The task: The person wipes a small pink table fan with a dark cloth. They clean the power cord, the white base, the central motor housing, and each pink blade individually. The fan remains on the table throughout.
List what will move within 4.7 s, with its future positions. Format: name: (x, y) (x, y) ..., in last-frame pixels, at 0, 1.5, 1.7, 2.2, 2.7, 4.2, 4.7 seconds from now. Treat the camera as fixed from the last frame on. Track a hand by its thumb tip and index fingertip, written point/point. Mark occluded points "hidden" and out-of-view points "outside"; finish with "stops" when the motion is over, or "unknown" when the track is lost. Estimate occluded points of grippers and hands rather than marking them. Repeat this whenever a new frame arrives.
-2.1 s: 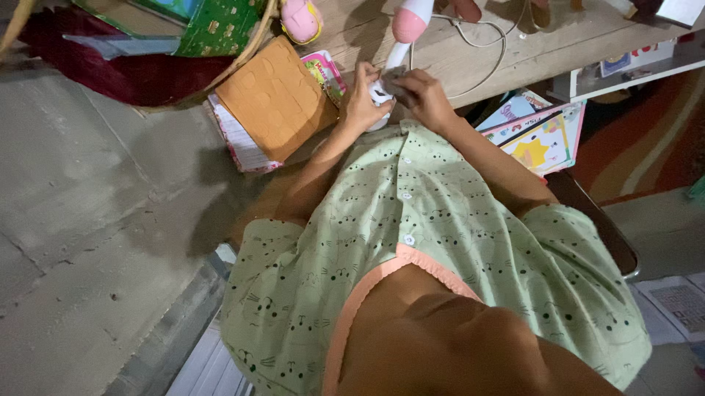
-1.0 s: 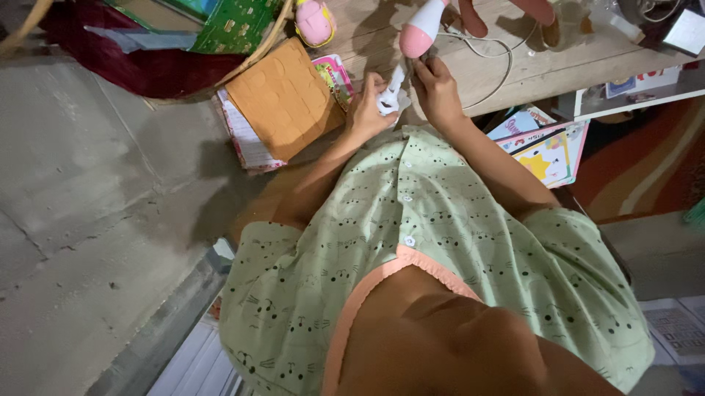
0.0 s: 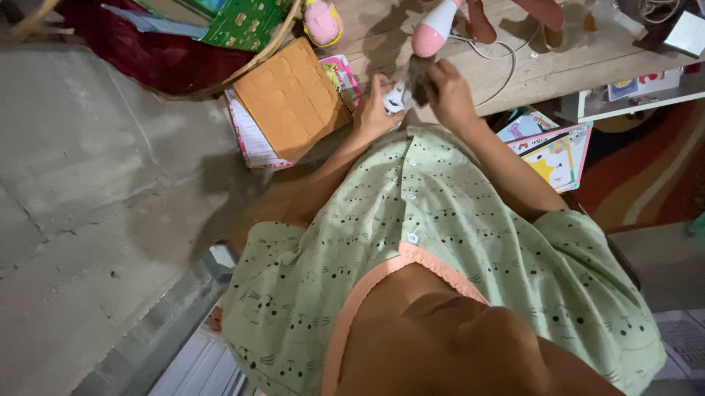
small pink and white fan: (433, 31) (436, 38) (439, 35) (446, 39) (444, 43) (442, 48) (440, 54)
dark cloth: (419, 79) (448, 28) (427, 37) (424, 53) (428, 78) (465, 67) (459, 25)
left hand: (404, 110)/(385, 80) (412, 97)/(400, 72) (406, 94)/(405, 71) (406, 95)/(406, 77) (407, 94)/(399, 78) (436, 75)/(424, 39) (434, 78)/(419, 37)
right hand: (426, 85)/(425, 74) (449, 44)/(455, 32) (419, 60)/(423, 33) (422, 70)/(411, 57) (429, 93)/(423, 82) (454, 73)/(457, 59) (452, 37)/(453, 20)

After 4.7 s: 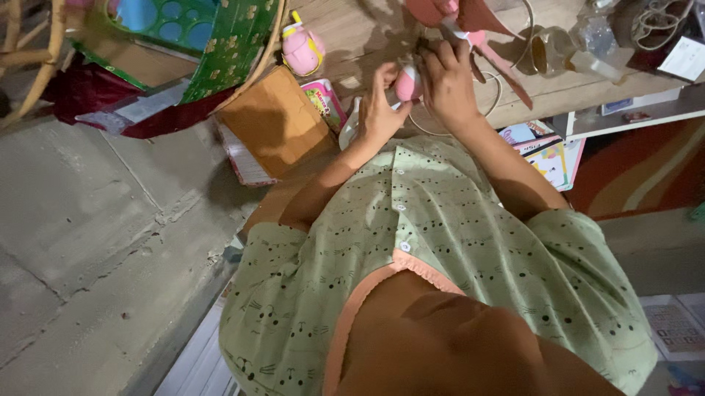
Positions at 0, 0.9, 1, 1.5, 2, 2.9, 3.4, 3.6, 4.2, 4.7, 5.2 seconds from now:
small pink and white fan: (414, 77) (428, 69) (427, 67) (416, 76) (413, 75) (411, 75) (428, 71) (428, 70) (424, 77) (404, 67) (385, 53)
dark cloth: (427, 53) (409, 80) (416, 77) (442, 66) (444, 82) (444, 80) (407, 69) (401, 68) (416, 95) (451, 84) (450, 79)
left hand: (410, 100)/(391, 63) (416, 104)/(377, 64) (413, 101)/(378, 63) (409, 105)/(376, 65) (403, 103)/(392, 72) (402, 102)/(391, 72) (393, 120)/(367, 89) (375, 119)/(359, 91) (392, 121)/(377, 88) (387, 112)/(380, 96) (377, 109)/(375, 90)
right hand: (423, 65)/(421, 48) (397, 91)/(403, 80) (407, 101)/(407, 86) (441, 82)/(441, 69) (438, 99)/(435, 89) (439, 95)/(443, 83) (382, 81)/(394, 64) (379, 83)/(398, 69) (412, 109)/(418, 100) (449, 95)/(454, 88) (438, 81)/(445, 71)

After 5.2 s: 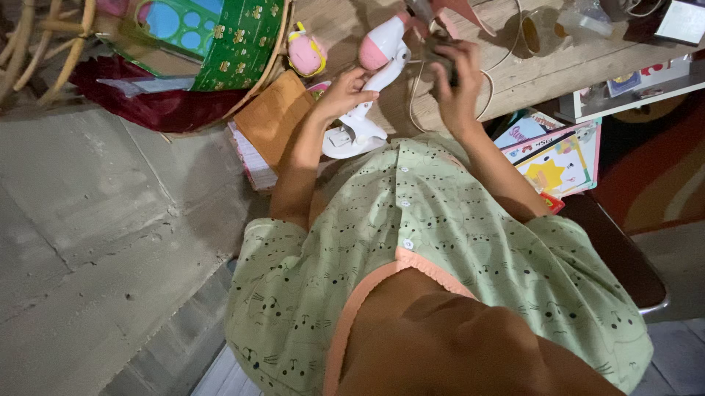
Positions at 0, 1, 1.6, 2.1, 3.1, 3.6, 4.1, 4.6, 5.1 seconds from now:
small pink and white fan: (383, 42) (381, 35) (371, 61) (365, 56) (373, 49) (410, 57) (430, 48) (438, 41) (421, 37)
dark cloth: (443, 57) (414, 60) (402, 60) (398, 52) (472, 71) (507, 80) (518, 77) (509, 83) (498, 85)
left hand: (377, 96)/(375, 79) (378, 70)/(350, 36) (389, 80)/(362, 47) (370, 84)/(347, 57) (370, 74)/(352, 42) (404, 68)/(395, 30) (416, 62)/(403, 42) (438, 64)/(441, 39) (409, 69)/(412, 61)
right hand: (432, 60)/(437, 49) (407, 58)/(403, 42) (406, 64)/(395, 53) (401, 70)/(394, 48) (429, 93)/(429, 73) (503, 89)/(507, 71) (513, 84)/(523, 69) (506, 90)/(513, 76) (495, 93)/(500, 80)

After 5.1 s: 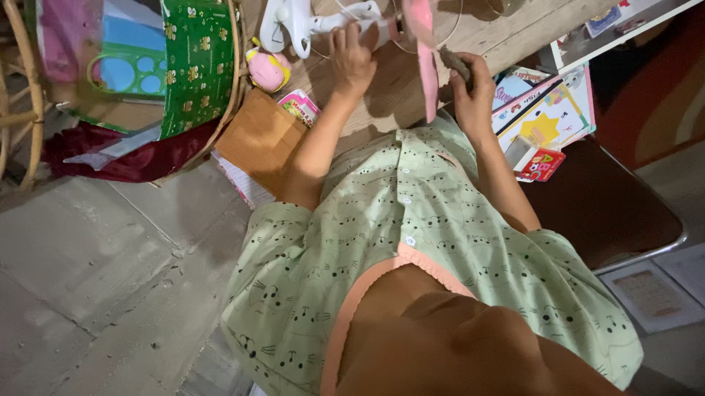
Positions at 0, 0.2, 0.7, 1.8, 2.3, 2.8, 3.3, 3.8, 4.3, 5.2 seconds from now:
small pink and white fan: (369, 24) (365, 25) (346, 35) stops
dark cloth: (455, 64) (439, 66) (439, 68) (400, 49) (386, 80) (398, 111) (433, 99) (401, 64) (393, 81) (384, 69)
left hand: (368, 56)/(369, 49) (363, 48)/(355, 24) (368, 69)/(339, 50) (354, 92)/(352, 58) (355, 90)/(349, 44) (355, 90)/(350, 44) (355, 90)/(350, 51) (395, 117)/(374, 82) (394, 119)/(372, 84) (386, 112)/(372, 95)
right hand: (454, 72)/(456, 58) (437, 74)/(440, 60) (434, 74)/(438, 60) (394, 69)/(382, 49) (400, 100)/(386, 82) (420, 128)/(399, 112) (452, 101)/(441, 89) (408, 71)/(405, 44) (409, 94)/(392, 75) (389, 68)/(382, 44)

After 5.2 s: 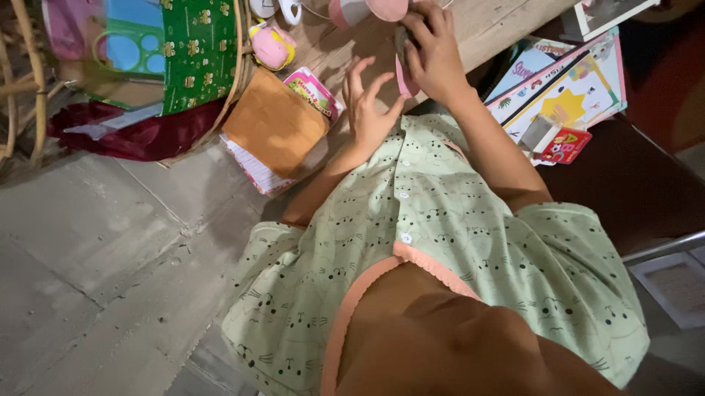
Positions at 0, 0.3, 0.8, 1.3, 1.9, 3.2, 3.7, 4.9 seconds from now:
dark cloth: (404, 46) (421, 48) (413, 43) (447, 68) (420, 85) (402, 47) (422, 72) (405, 43)
left hand: (406, 94)/(391, 76) (403, 96)/(393, 79) (402, 95)/(392, 75) (399, 95)/(389, 76) (395, 96)/(389, 76) (392, 97)/(388, 75) (393, 97)/(387, 77) (396, 98)/(388, 55)
right hand: (410, 44)/(403, 18) (432, 53)/(421, 33) (418, 50)/(418, 21) (452, 73)/(442, 56) (426, 100)/(418, 93) (417, 54)/(398, 28) (440, 78)/(421, 65) (415, 49)/(402, 16)

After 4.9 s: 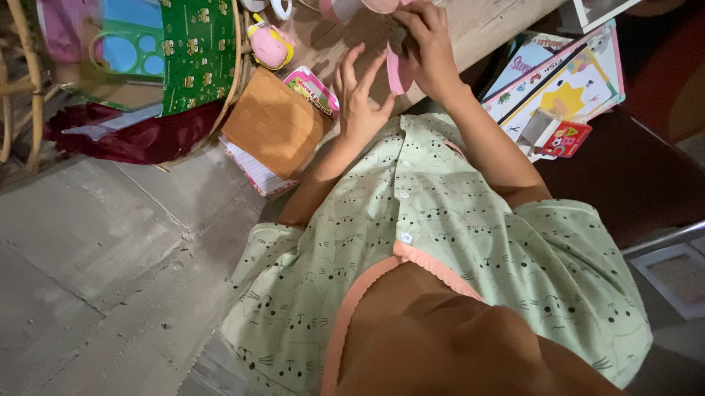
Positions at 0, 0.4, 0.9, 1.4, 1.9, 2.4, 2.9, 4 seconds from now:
small pink and white fan: (352, 7) (352, 7) (352, 7) (352, 7) (352, 7) (352, 7) (352, 7) outside
dark cloth: (401, 40) (417, 34) (418, 39) (411, 63) (413, 57) (427, 84) (409, 80) (415, 83)
left hand: (393, 95)/(384, 52) (389, 99)/(384, 54) (390, 98)/(385, 55) (390, 100)/(384, 59) (390, 98)/(383, 59) (389, 101)/(384, 60) (389, 99)/(383, 58) (365, 32)/(345, 18)
right hand: (412, 45)/(398, 12) (434, 47)/(415, 12) (433, 54)/(416, 20) (421, 76)/(408, 59) (425, 66)/(410, 47) (438, 92)/(420, 84) (425, 91)/(407, 80) (403, 99)/(413, 69)

